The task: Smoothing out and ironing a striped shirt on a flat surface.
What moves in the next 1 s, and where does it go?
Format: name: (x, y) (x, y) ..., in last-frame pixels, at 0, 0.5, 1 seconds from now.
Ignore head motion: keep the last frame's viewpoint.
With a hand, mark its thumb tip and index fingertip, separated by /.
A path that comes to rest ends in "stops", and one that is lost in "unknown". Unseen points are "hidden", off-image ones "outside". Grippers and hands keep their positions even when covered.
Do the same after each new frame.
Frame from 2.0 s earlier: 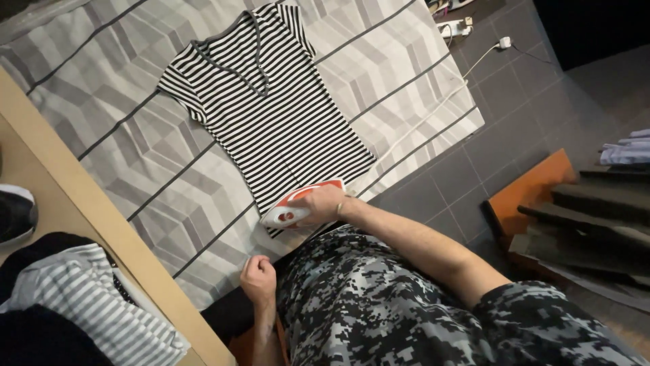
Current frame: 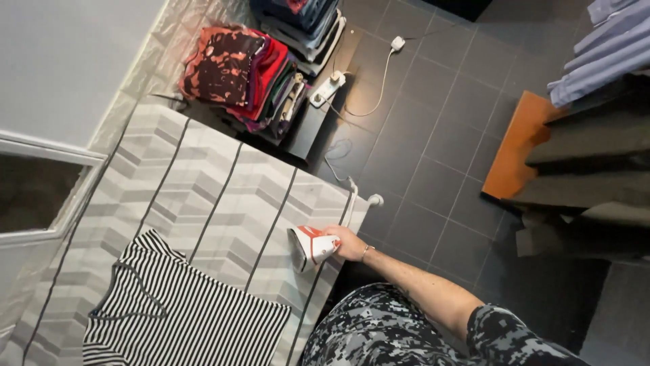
right hand: (325, 249)/(320, 240) (336, 244)/(328, 231) (340, 200)/(336, 197)

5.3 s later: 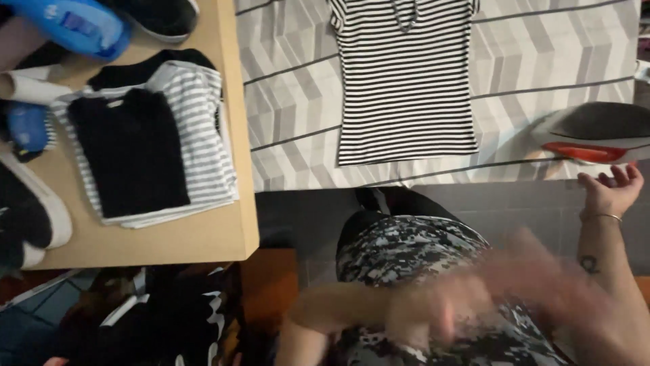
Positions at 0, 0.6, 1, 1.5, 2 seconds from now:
red and white steam iron: (594, 134) (592, 120) (448, 92) (409, 78) (405, 105)
right hand: (585, 170)/(627, 163) (604, 132)/(620, 133) (450, 89)/(453, 69) (395, 77)/(402, 57) (387, 118)/(394, 97)

